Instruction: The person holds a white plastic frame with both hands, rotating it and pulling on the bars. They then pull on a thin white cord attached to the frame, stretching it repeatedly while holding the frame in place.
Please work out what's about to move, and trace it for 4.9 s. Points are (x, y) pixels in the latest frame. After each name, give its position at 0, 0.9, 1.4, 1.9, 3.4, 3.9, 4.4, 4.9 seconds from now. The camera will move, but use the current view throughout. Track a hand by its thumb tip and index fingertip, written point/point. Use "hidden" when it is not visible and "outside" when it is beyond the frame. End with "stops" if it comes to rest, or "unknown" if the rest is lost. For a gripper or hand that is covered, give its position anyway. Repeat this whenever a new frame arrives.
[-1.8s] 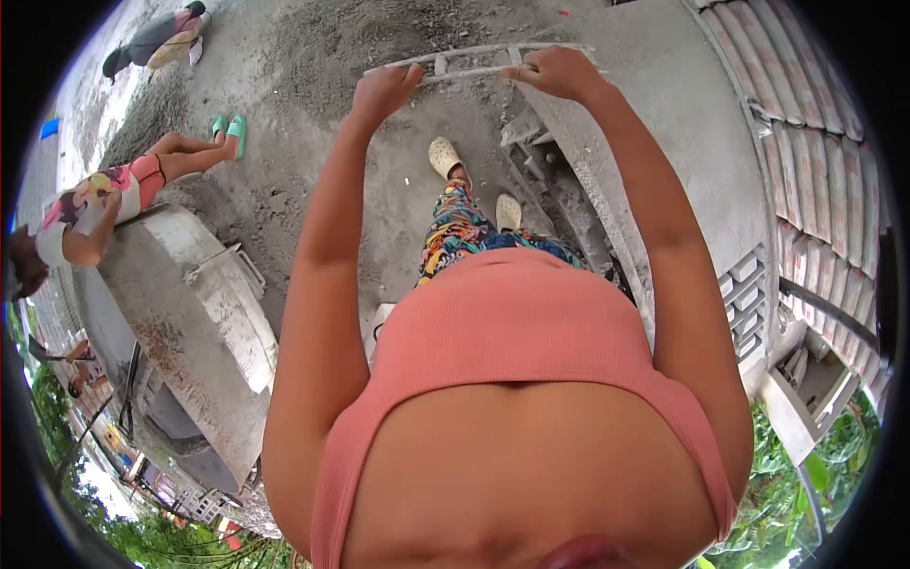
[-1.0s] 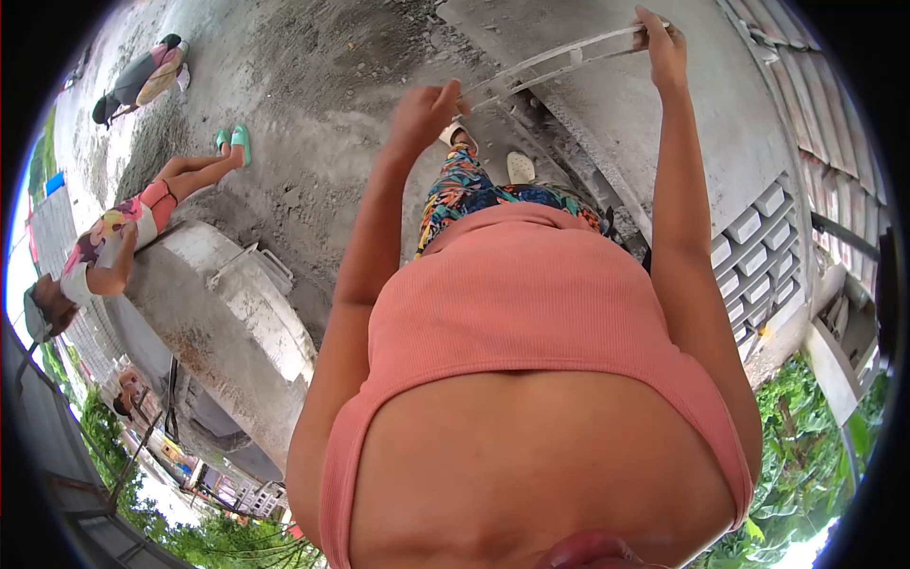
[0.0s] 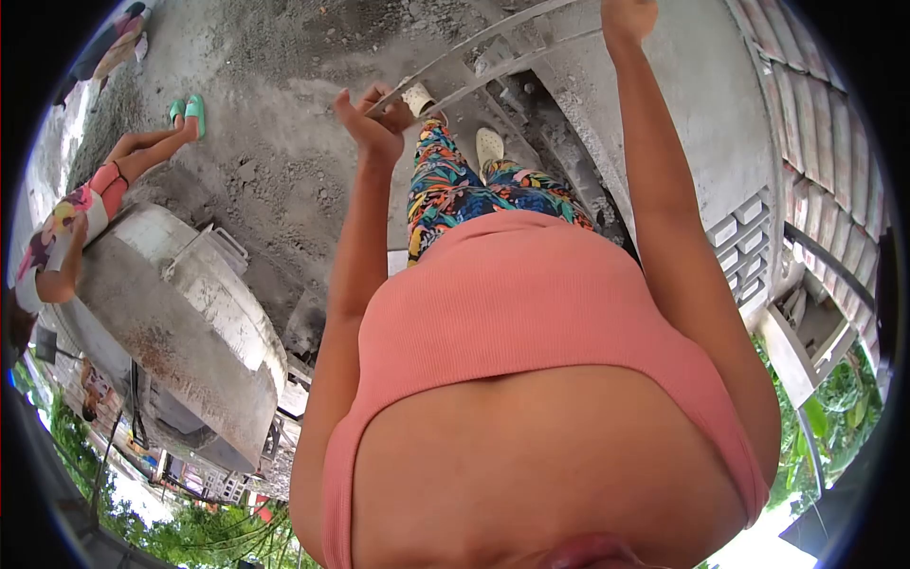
white ladder-shaped plastic frame: (500, 50) (520, 80) (543, 114) (577, 174) (524, 54) outside hidden hidden
left hand: (342, 89)/(389, 101) (376, 108)/(420, 124) (413, 145)/(453, 165) (461, 177)/(496, 201) (395, 29)/(386, 19) unknown
right hand: outside/(620, 5) (632, 3)/(631, 19) (644, 26)/(647, 42) (678, 98)/(672, 111) (661, 79)/(641, 90) outside outside outside

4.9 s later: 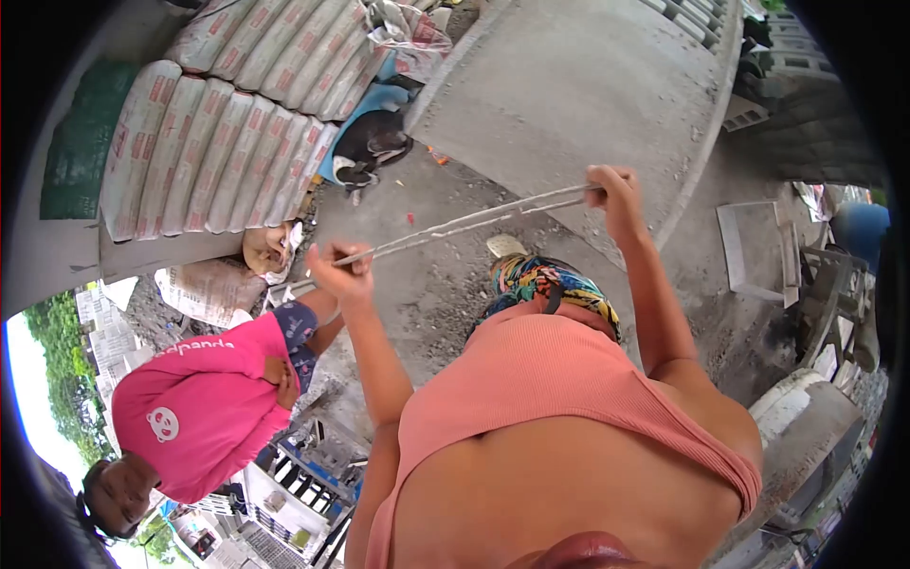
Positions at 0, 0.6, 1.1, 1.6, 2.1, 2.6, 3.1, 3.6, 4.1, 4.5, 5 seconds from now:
white ladder-shaped plastic frame: (472, 222) (417, 103) (405, 125) (403, 104) (406, 110) (413, 135) (447, 66) (461, 53) (441, 125) (461, 98) (478, 72)
left hand: (306, 248)/(345, 254) (323, 88)/(345, 105) (331, 83)/(337, 103) (346, 51)/(343, 75) (366, 77)/(353, 94) (371, 121)/(348, 121) (407, 55)/(390, 61) (421, 43)/(405, 49) (402, 107)/(381, 115) (438, 61)/(415, 70) (419, 14)/(411, 41)
right hand: (591, 168)/(593, 197) (525, 105)/(525, 125) (492, 169)/(482, 181) (456, 151)/(464, 182) (424, 143)/(450, 163) (436, 184)/(460, 199) (469, 97)/(501, 121) (479, 87)/(511, 112) (472, 165)/(500, 179) (508, 115)/(529, 144) (565, 102)/(565, 114)

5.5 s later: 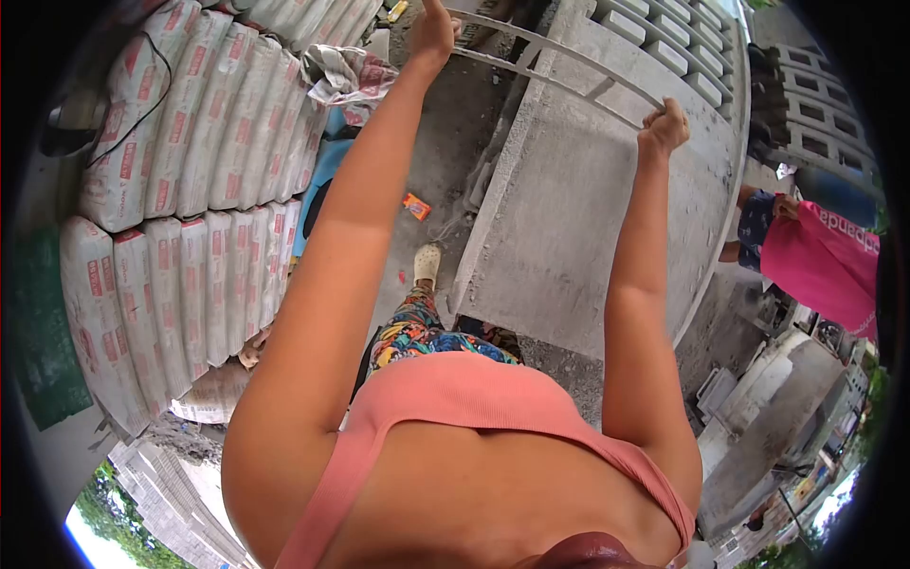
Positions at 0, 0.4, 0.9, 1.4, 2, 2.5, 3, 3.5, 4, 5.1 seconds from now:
white ladder-shaped plastic frame: (563, 70) (541, 101) (542, 95) (527, 168) (530, 170) (516, 216) (511, 239) (484, 328) (449, 399) (474, 258)
left hand: outside/(451, 21) (394, 36)/(419, 63) (422, 38)/(416, 61) (397, 97)/(407, 117) (392, 89)/(416, 84) (389, 130)/(400, 165) (386, 137)/(405, 162) (382, 228)/(416, 239) (443, 261)/(440, 281) (494, 269)/(473, 262)
right hand: (665, 98)/(666, 114) (644, 120)/(649, 134) (644, 113)/(650, 126) (636, 189)/(638, 205) (637, 203)/(637, 223) (623, 245)/(620, 265) (611, 281)/(606, 299) (578, 375)/(570, 389) (467, 466)/(466, 445) (435, 350)/(437, 341)

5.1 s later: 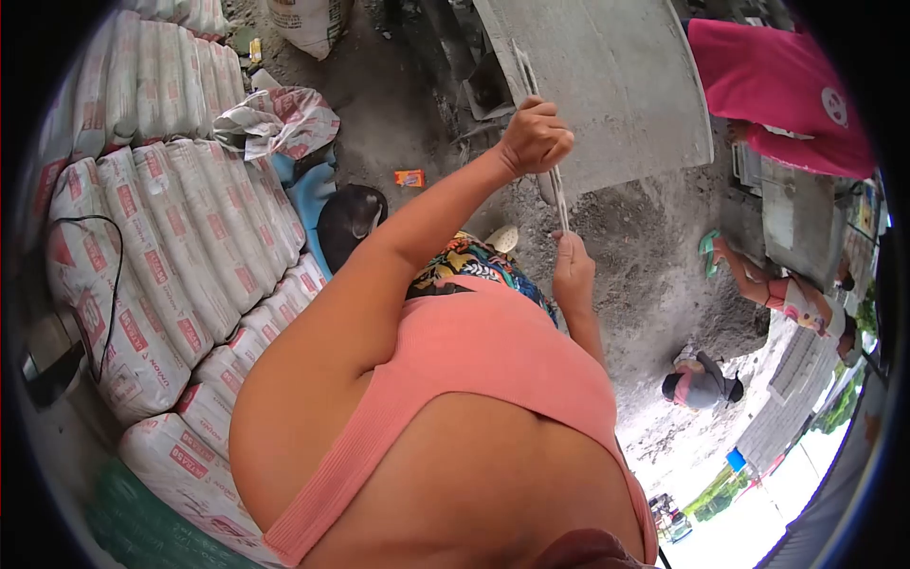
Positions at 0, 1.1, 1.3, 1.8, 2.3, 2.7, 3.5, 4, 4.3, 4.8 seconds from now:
white ladder-shaped plastic frame: (545, 142) (580, 192) (549, 92) (583, 171) (528, 46) (545, 108) (652, 142) (588, 119) (696, 193) (624, 172)
left hand: (574, 135)/(548, 144) (625, 190)/(599, 198) (586, 64)/(565, 75) (630, 143)/(611, 156) (552, 17)/(542, 20) (582, 77)/(562, 88) (688, 133)/(658, 128) (635, 92)/(612, 97) (688, 178)/(691, 166) (568, 188)/(576, 176)
right hand: (568, 243)/(557, 238) (623, 278)/(612, 257) (597, 161)/(582, 142) (645, 235)/(624, 221) (577, 109)/(566, 88) (584, 178)/(570, 166) (647, 192)/(635, 196) (614, 166)/(602, 174) (693, 232)/(683, 233) (637, 224)/(623, 230)

